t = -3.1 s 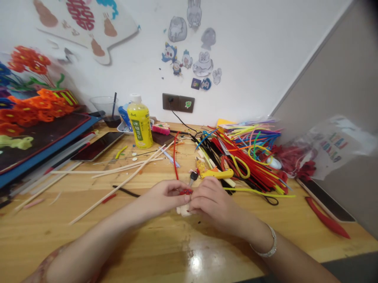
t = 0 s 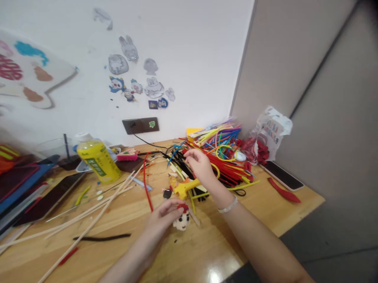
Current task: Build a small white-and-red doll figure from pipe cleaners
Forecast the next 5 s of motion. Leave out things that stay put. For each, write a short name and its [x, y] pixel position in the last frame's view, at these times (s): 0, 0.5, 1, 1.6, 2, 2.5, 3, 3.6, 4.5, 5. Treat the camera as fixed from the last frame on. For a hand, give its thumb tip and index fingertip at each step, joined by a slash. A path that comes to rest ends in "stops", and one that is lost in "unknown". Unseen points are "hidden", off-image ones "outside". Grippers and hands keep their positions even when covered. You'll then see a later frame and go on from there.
white-and-red pipe cleaner doll head: [181, 218] [158, 205] [162, 204] [162, 204] [162, 205] [161, 205] [161, 206] [162, 207] [162, 206] [158, 201]
left hand: [187, 206]/[185, 204] [157, 197]/[160, 194] [165, 209]/[164, 193] [166, 212]/[163, 193] [166, 214]/[163, 194] [168, 212]/[164, 195] [169, 212]/[166, 197] [168, 212]/[168, 199] [168, 212]/[163, 197] [165, 209]/[160, 191]
right hand: [189, 158]/[185, 157] [164, 222]/[159, 193] [166, 219]/[160, 195] [167, 219]/[161, 194] [167, 220]/[160, 195] [170, 206]/[167, 198] [167, 207]/[168, 212] [168, 208]/[168, 208] [184, 177]/[184, 184] [171, 211]/[171, 202]

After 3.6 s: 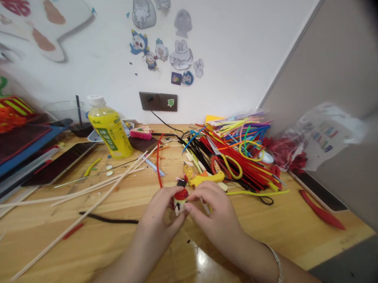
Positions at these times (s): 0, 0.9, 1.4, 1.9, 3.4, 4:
white-and-red pipe cleaner doll head: [181, 201] [180, 199] [177, 194] [178, 196] [188, 202] [188, 203]
left hand: [185, 207]/[187, 192] [185, 207]/[181, 189] [185, 205]/[179, 182] [187, 206]/[180, 182] [189, 213]/[187, 184] [188, 215]/[187, 185]
right hand: [187, 204]/[188, 204] [214, 171]/[210, 180] [190, 208]/[190, 196] [206, 196]/[205, 208] [191, 217]/[183, 188] [191, 219]/[183, 189]

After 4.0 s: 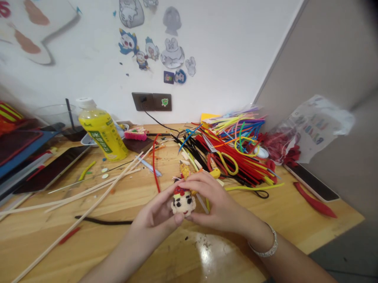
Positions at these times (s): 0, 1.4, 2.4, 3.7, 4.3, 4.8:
white-and-red pipe cleaner doll head: [183, 201] [179, 200] [180, 199] [179, 199] [178, 195] [171, 190]
left hand: [183, 213]/[181, 183] [185, 210]/[181, 180] [183, 208]/[178, 176] [183, 207]/[178, 178] [181, 202]/[178, 176] [175, 198]/[170, 172]
right hand: [186, 216]/[177, 188] [191, 212]/[187, 213] [190, 210]/[189, 212] [194, 207]/[189, 210] [206, 192]/[209, 205] [200, 212]/[193, 216]

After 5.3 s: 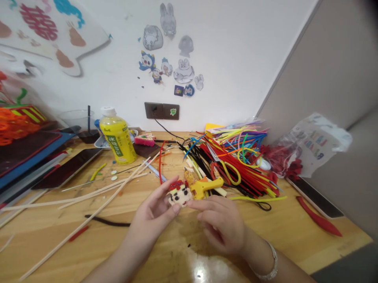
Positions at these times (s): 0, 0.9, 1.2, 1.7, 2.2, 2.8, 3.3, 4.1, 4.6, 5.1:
white-and-red pipe cleaner doll head: [180, 194] [173, 187] [173, 188] [160, 184] [183, 200] [191, 208] [198, 212] [198, 214] [195, 216] [180, 199]
left hand: [185, 200]/[179, 177] [175, 192]/[171, 168] [170, 184]/[169, 167] [169, 189]/[164, 171] [191, 215]/[188, 183] [189, 220]/[185, 193] [185, 224]/[192, 228] [185, 225]/[192, 230] [190, 226]/[196, 197] [180, 206]/[181, 185]
right hand: [206, 222]/[197, 224] [230, 175]/[225, 181] [215, 176]/[211, 172] [215, 182]/[210, 186] [180, 219]/[181, 181] [185, 224]/[184, 194] [189, 228]/[187, 199] [189, 234]/[184, 203] [190, 232]/[185, 197] [209, 202]/[204, 214]

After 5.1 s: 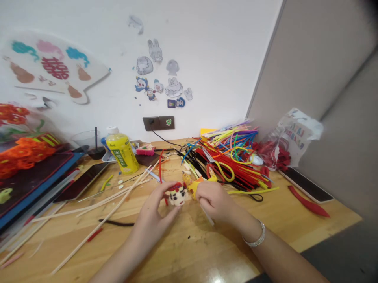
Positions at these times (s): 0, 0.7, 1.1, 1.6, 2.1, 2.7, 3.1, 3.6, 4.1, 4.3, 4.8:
white-and-red pipe cleaner doll head: [176, 195] [154, 189] [144, 186] [144, 186] [144, 186] [144, 186] [144, 186] [144, 186] [144, 186] [145, 186] [142, 179]
right hand: [202, 197]/[199, 207] [196, 192]/[188, 194] [183, 203]/[180, 199] [178, 209]/[183, 208] [182, 200]/[183, 197] [182, 200]/[181, 201] [182, 202]/[179, 204] [190, 202]/[181, 206] stops

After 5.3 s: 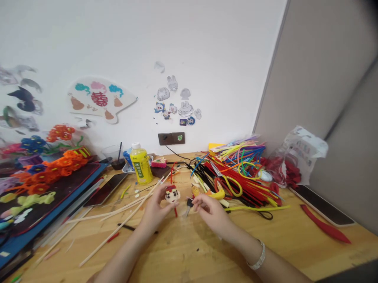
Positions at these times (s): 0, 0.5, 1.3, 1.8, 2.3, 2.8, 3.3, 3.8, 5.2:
white-and-red pipe cleaner doll head: [172, 194] [184, 207] [184, 206] [184, 207] [186, 208] [186, 209] [187, 206] [175, 201] [170, 203]
left hand: [177, 201]/[172, 186] [188, 214]/[187, 200] [190, 215]/[186, 199] [190, 215]/[187, 199] [189, 216]/[188, 200] [190, 217]/[189, 201] [192, 216]/[190, 197] [177, 205]/[178, 194] [173, 202]/[170, 197]
right hand: [199, 210]/[192, 205] [192, 213]/[188, 202] [192, 212]/[188, 204] [192, 214]/[188, 206] [189, 213]/[185, 209] [189, 213]/[186, 210] [189, 210]/[188, 210] [203, 192]/[202, 192] [205, 179]/[207, 174]

